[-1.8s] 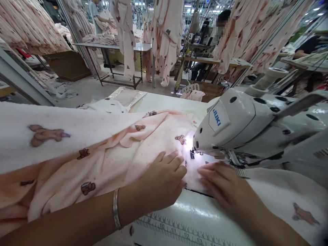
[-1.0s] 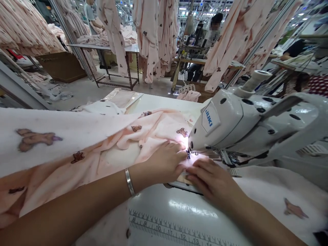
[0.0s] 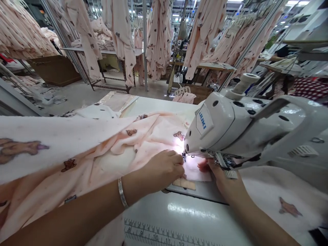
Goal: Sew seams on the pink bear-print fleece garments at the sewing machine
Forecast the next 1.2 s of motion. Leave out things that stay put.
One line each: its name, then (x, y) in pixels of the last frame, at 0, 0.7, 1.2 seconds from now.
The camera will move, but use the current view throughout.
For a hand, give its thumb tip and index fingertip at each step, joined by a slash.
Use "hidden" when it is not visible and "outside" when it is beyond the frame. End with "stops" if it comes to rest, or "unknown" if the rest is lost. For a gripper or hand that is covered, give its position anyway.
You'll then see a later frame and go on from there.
pink bear-print fleece garment: (102, 156) (103, 154) (97, 175)
left hand: (184, 174)/(181, 175) (183, 155)/(176, 159) (173, 189)/(174, 187)

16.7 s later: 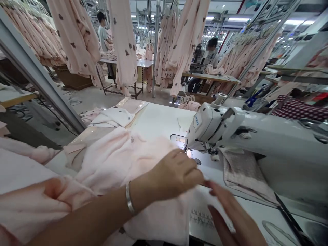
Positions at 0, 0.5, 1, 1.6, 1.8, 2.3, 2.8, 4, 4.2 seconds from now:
pink bear-print fleece garment: (105, 171) (81, 176) outside (107, 159) (106, 158) (114, 158) (114, 160) (116, 165) (111, 167)
small pink bear-print fleece piece: (161, 212) (164, 223) (163, 223) (146, 193) (147, 193) (149, 191) (151, 198) (153, 201) (159, 208)
left hand: (189, 163)/(190, 167) (175, 172)/(182, 179) unknown
right hand: (204, 220)/(194, 196) (266, 181)/(274, 177) (192, 235)/(209, 188) (191, 204)/(187, 198) (178, 188)/(181, 188) (170, 208)/(176, 211) outside (189, 222)/(181, 222) (197, 216)/(185, 214)

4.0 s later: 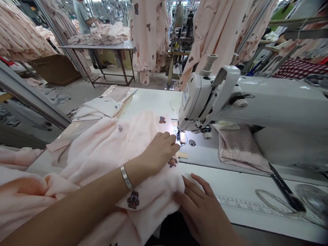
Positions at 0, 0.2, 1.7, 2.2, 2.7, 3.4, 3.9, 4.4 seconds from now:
pink bear-print fleece garment: (102, 157) (98, 161) (118, 134) (108, 145) (97, 139) (98, 149) (102, 151) (108, 146)
small pink bear-print fleece piece: (146, 187) (153, 192) (154, 151) hidden hidden hidden hidden hidden
left hand: (175, 152)/(173, 154) (175, 164)/(175, 162) (176, 137)/(175, 139) (165, 150)/(167, 147) (137, 160)/(143, 143) (163, 144)/(163, 148) (169, 160)/(168, 160) (173, 160)/(175, 155)
right hand: (182, 201)/(175, 201) (191, 194)/(179, 193) (184, 158)/(176, 155) (144, 170)/(131, 157) (142, 141)/(134, 132) (175, 162)/(178, 164) (187, 162)/(185, 153) (190, 149)/(182, 149)

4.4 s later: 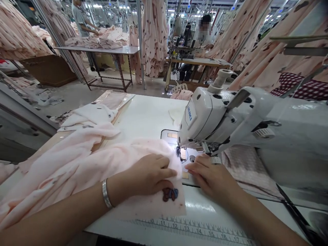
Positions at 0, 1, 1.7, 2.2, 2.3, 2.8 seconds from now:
pink bear-print fleece garment: (95, 167) (95, 168) (95, 158) (89, 162) (91, 191) (92, 194)
left hand: (173, 183)/(175, 176) (173, 182)/(175, 180) (174, 165)/(176, 163) (153, 177)/(158, 161) (162, 204)/(163, 178) (176, 178)/(177, 168)
right hand: (191, 169)/(182, 167) (196, 165)/(194, 167) unknown

